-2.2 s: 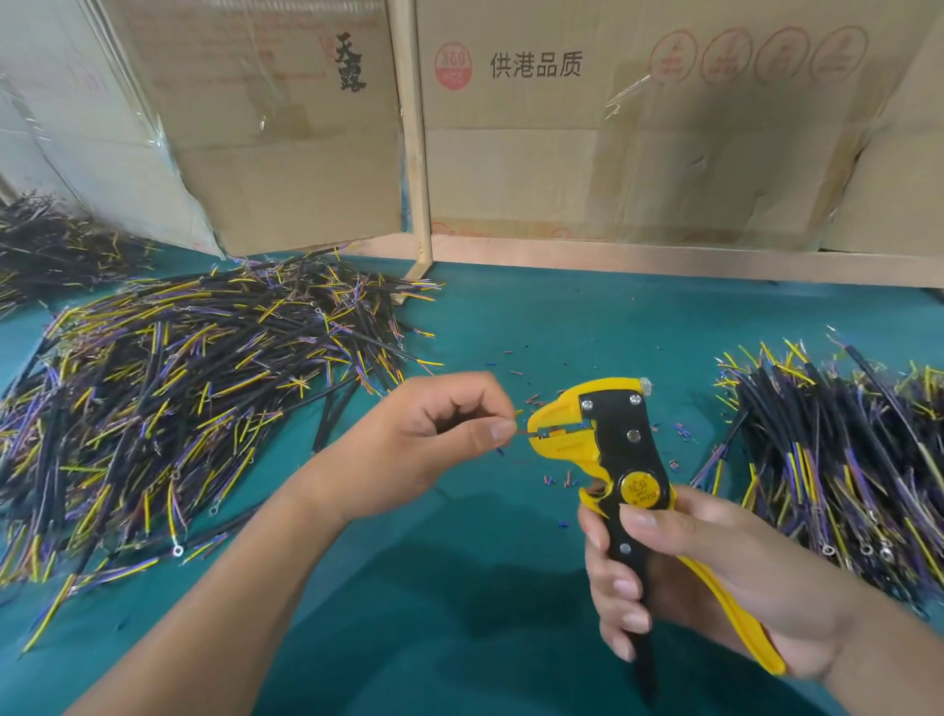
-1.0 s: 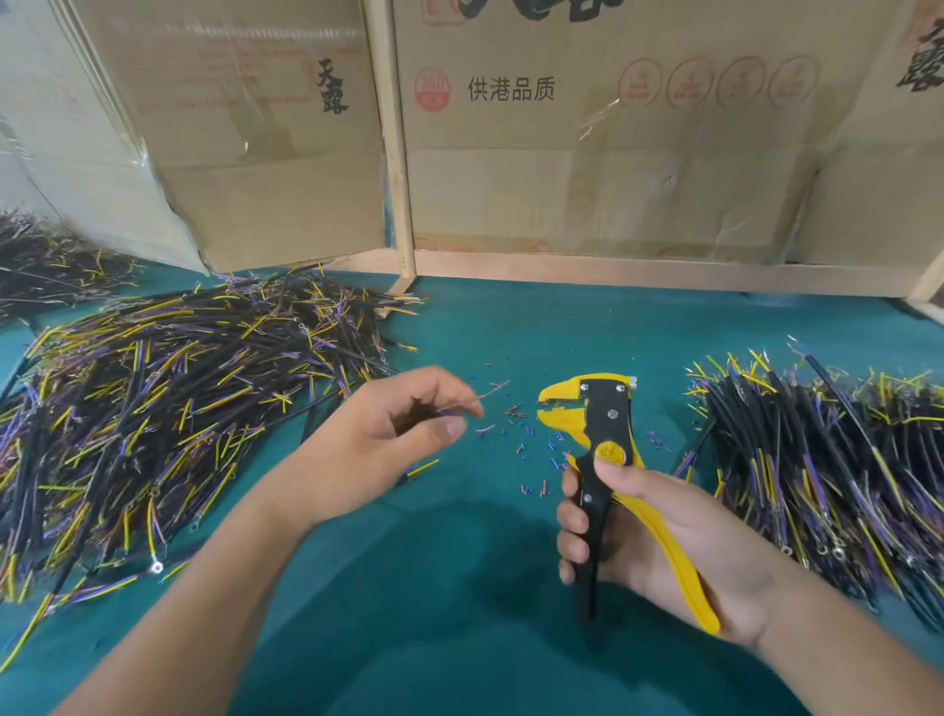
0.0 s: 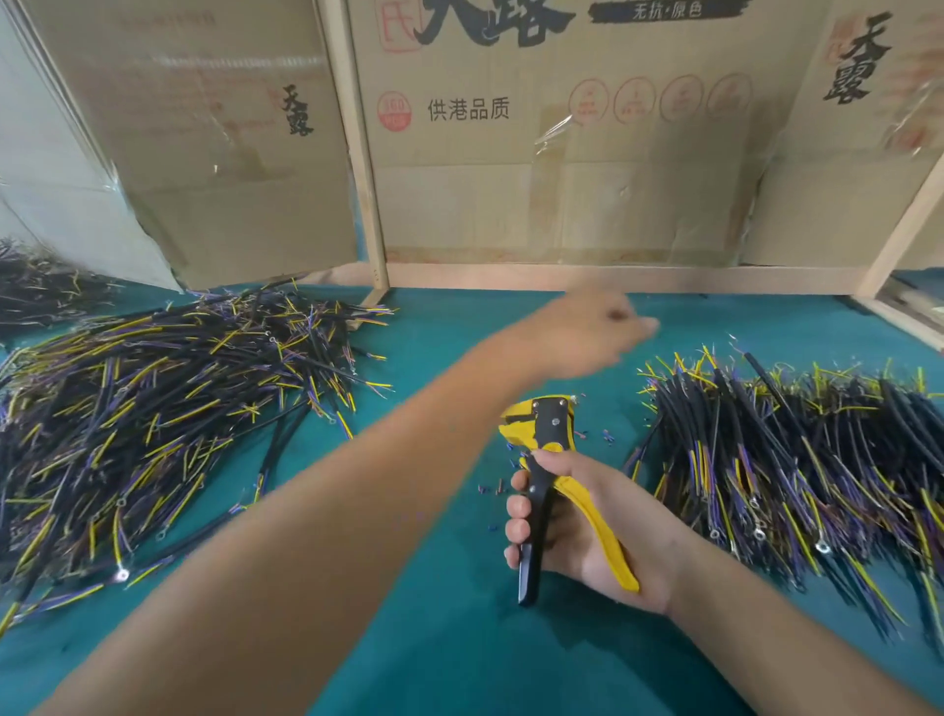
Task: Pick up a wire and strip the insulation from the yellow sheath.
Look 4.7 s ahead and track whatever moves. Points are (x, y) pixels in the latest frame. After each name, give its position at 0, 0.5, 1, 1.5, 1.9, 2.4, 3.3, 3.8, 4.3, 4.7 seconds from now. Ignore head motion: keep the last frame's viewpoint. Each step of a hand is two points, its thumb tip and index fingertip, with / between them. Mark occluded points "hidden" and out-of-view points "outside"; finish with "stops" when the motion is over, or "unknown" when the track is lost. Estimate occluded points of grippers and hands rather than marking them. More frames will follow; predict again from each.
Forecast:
yellow and black wire stripper: (552, 461) (569, 437) (563, 440) (562, 438) (560, 438) (533, 457) (535, 458) (562, 434) stops
black sheathed wire with colored cores: hidden hidden (341, 398) (345, 397) (352, 430) (469, 464) (455, 443) (465, 465) (442, 482) (431, 455)
left hand: (642, 325)/(614, 355) (347, 501)/(327, 489) (369, 401)/(357, 407) (372, 402)/(384, 389) (335, 340)/(335, 359) (420, 377)/(411, 398) (415, 381)/(400, 344) (497, 463)/(500, 471) (474, 426)/(484, 405) (466, 433)/(483, 421)
right hand: (521, 461)/(515, 491) (541, 430)/(524, 447) (534, 437)/(517, 451) (535, 436)/(515, 453) (533, 437)/(513, 454) (489, 500)/(482, 487) (496, 510)/(483, 487) (524, 453)/(507, 455) (533, 439)/(510, 456) (529, 445)/(507, 460)

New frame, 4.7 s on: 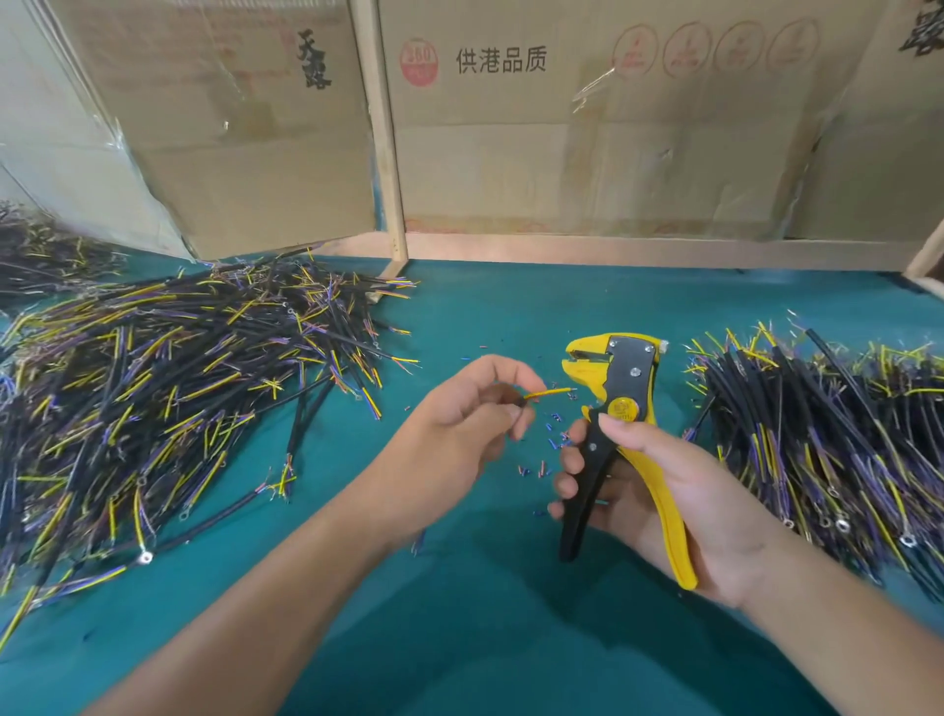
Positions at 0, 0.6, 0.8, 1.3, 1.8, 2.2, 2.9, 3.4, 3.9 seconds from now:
yellow and black wire stripper: (622, 419) (614, 425) (614, 426) (605, 436) (595, 462) (597, 468) (610, 467) (615, 457) (603, 460)
black sheathed wire with colored cores: (479, 435) (478, 432) (477, 434) (450, 439) (461, 465) (472, 476) (471, 453) (445, 426) (437, 420)
left hand: (517, 412)/(538, 398) (525, 374)/(506, 410) (512, 376)/(508, 411) (496, 363)/(498, 385) (494, 382)/(487, 399) (494, 382)/(493, 398) (502, 385)/(503, 405) (501, 382)/(478, 414) (483, 391)/(463, 429)
right hand: (590, 425)/(562, 441) (577, 436)/(552, 452) (580, 436)/(551, 453) (574, 456)/(540, 470) (564, 494)/(529, 501) (565, 503)/(534, 508) (566, 478)/(573, 524) (568, 460)/(595, 524) (563, 478)/(597, 529)

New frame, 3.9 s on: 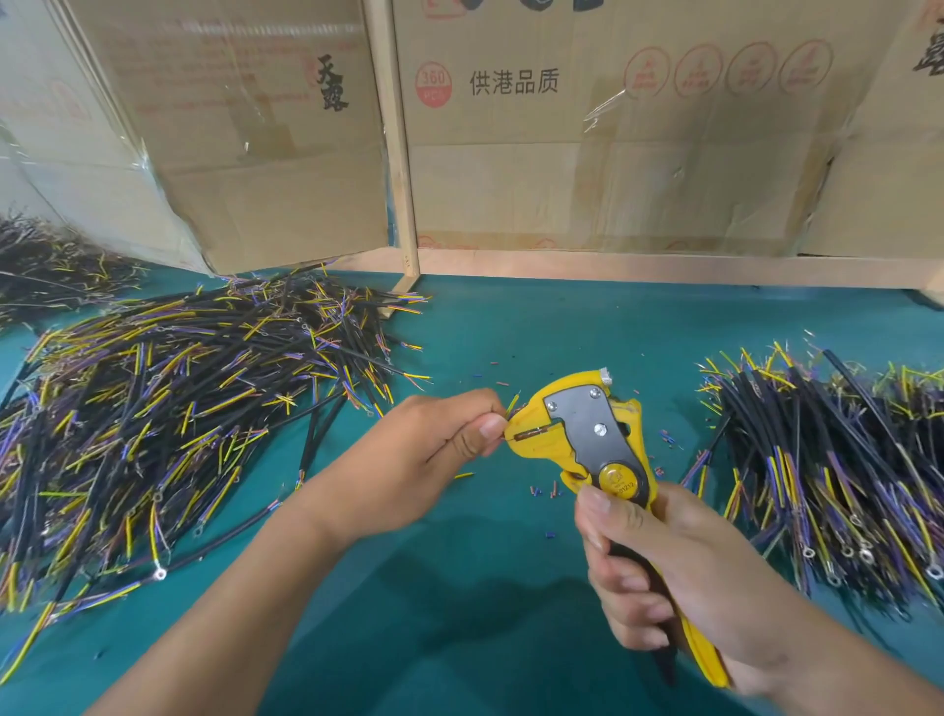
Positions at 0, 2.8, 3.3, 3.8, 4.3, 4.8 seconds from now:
yellow and black wire stripper: (618, 487) hidden hidden (613, 502) (615, 506) (633, 491)
black sheathed wire with colored cores: (450, 441) (449, 423) (473, 436) (481, 441) (481, 450) (461, 449)
left hand: (496, 413)/(476, 450) (483, 415)/(501, 417) (514, 433)/(518, 441) (517, 440)/(521, 447) (519, 452)/(515, 459) (511, 442)/(511, 457)

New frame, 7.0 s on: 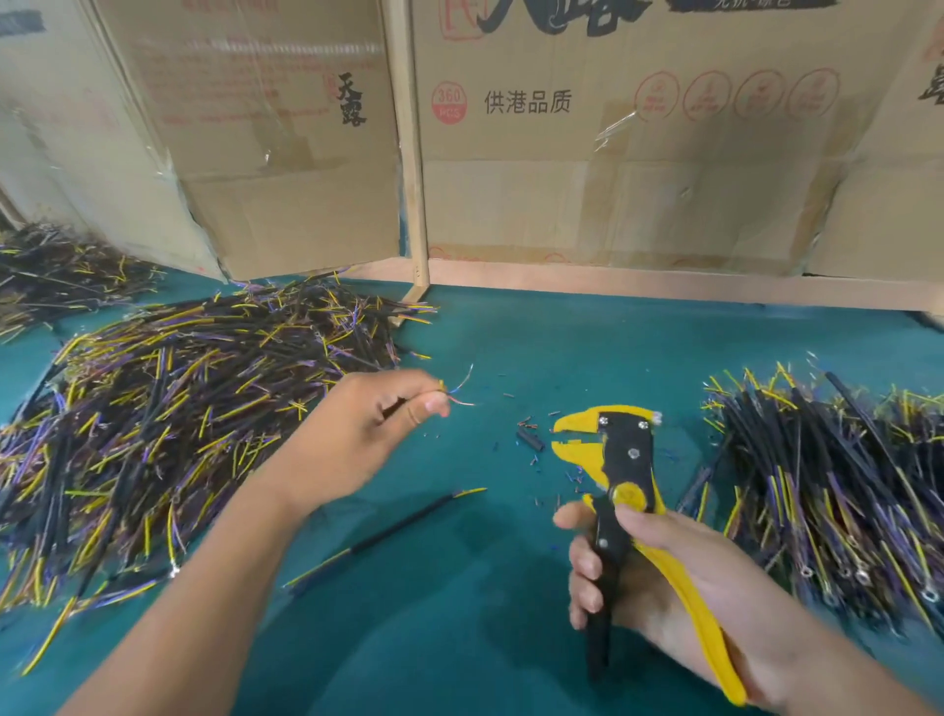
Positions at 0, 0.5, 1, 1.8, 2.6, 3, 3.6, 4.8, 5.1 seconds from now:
yellow and black wire stripper: hidden hidden hidden (623, 493) (621, 492) (621, 491) (621, 491) (668, 479) (669, 480)
black sheathed wire with colored cores: (391, 530) (391, 530) (418, 509) (461, 473) (467, 458) (490, 462) (509, 475) (538, 516) (537, 515)

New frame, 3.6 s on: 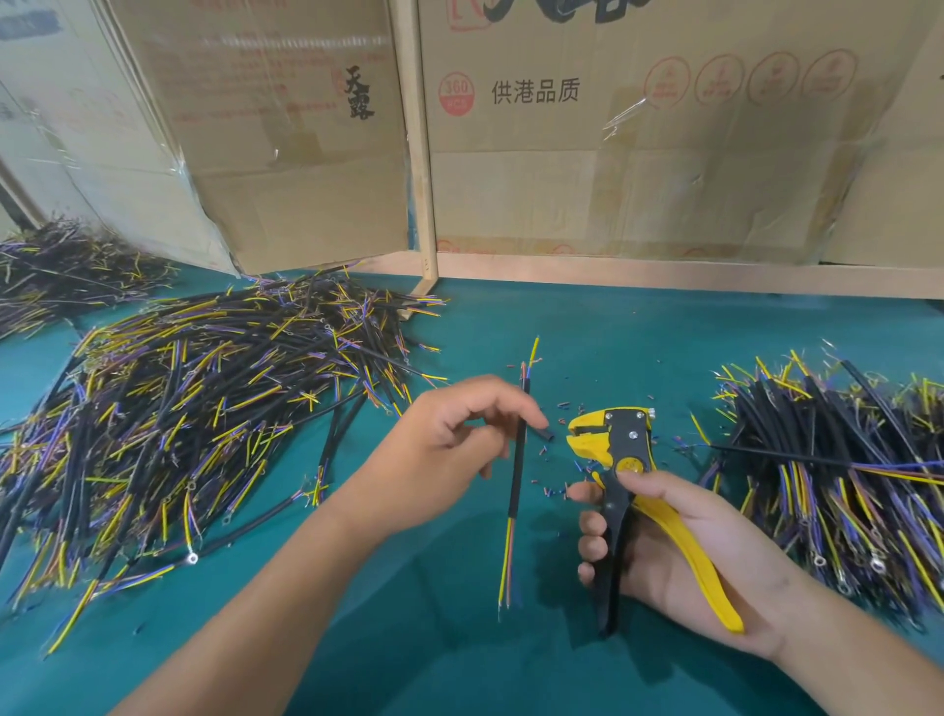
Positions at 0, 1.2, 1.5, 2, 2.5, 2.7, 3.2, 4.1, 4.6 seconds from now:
yellow and black wire stripper: (630, 478) (677, 465) (679, 466) (714, 450) (687, 464) (688, 464) (686, 462) (651, 505) (655, 509)
black sheathed wire with colored cores: (518, 465) (547, 505) (545, 505) (538, 493) (528, 495) (528, 499) (525, 490) (506, 453) (506, 454)
left hand: (490, 431)/(545, 427) (589, 496)/(612, 472) (587, 494)/(609, 471) (586, 487)/(599, 489) (601, 476)/(604, 445) (602, 474)/(625, 461) (598, 469)/(596, 467) (554, 427)/(551, 427) (553, 426)/(551, 431)
right hand: (616, 479)/(562, 494) (627, 471)/(618, 494) (632, 469)/(618, 493) (654, 455)/(645, 467) (629, 476)/(629, 491) (626, 477)/(627, 498) (631, 475)/(627, 490) (612, 540)/(593, 544) (607, 530)/(612, 561)

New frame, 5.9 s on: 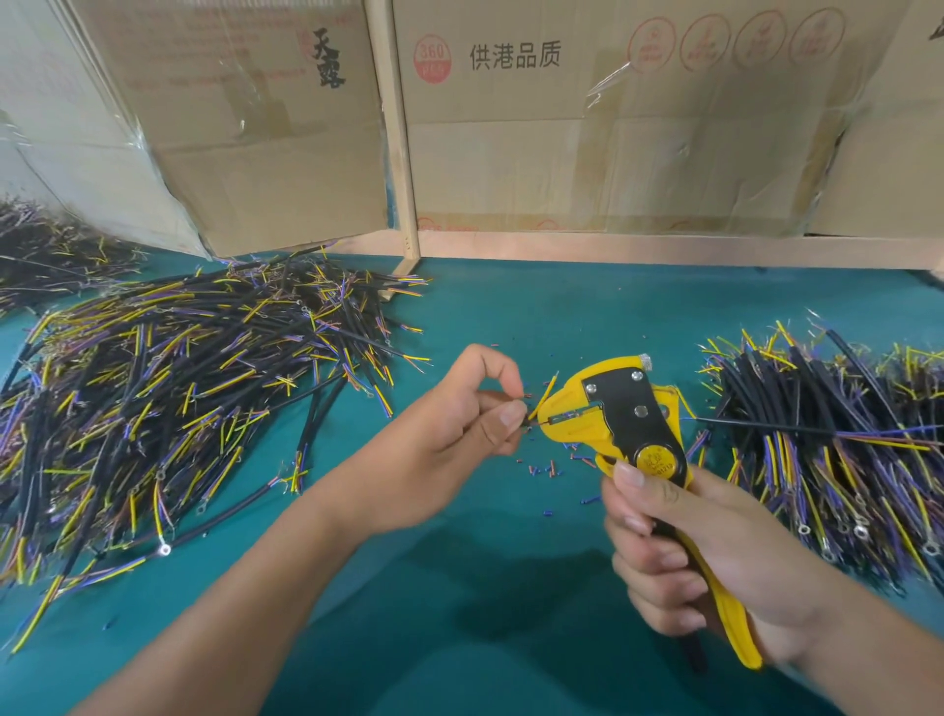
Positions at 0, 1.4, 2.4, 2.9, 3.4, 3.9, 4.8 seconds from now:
yellow and black wire stripper: (656, 469) (640, 494) (661, 474) (679, 456) (719, 426) (646, 468) (632, 491)
black sheathed wire with colored cores: (479, 431) (473, 430) (480, 437) (465, 428) (421, 397) (469, 413) (502, 427)
left hand: (513, 404)/(513, 404) (515, 403)/(518, 406) (533, 414)/(511, 444) (516, 404)/(498, 434) (471, 371)/(471, 400) (500, 380)/(505, 394) (528, 405)/(540, 410)
right hand: (608, 476)/(643, 533) (506, 438)/(499, 477) (623, 473)/(645, 540) (636, 448)/(659, 515) (687, 416)/(673, 470) (620, 473)/(571, 500) (602, 505)/(567, 525)

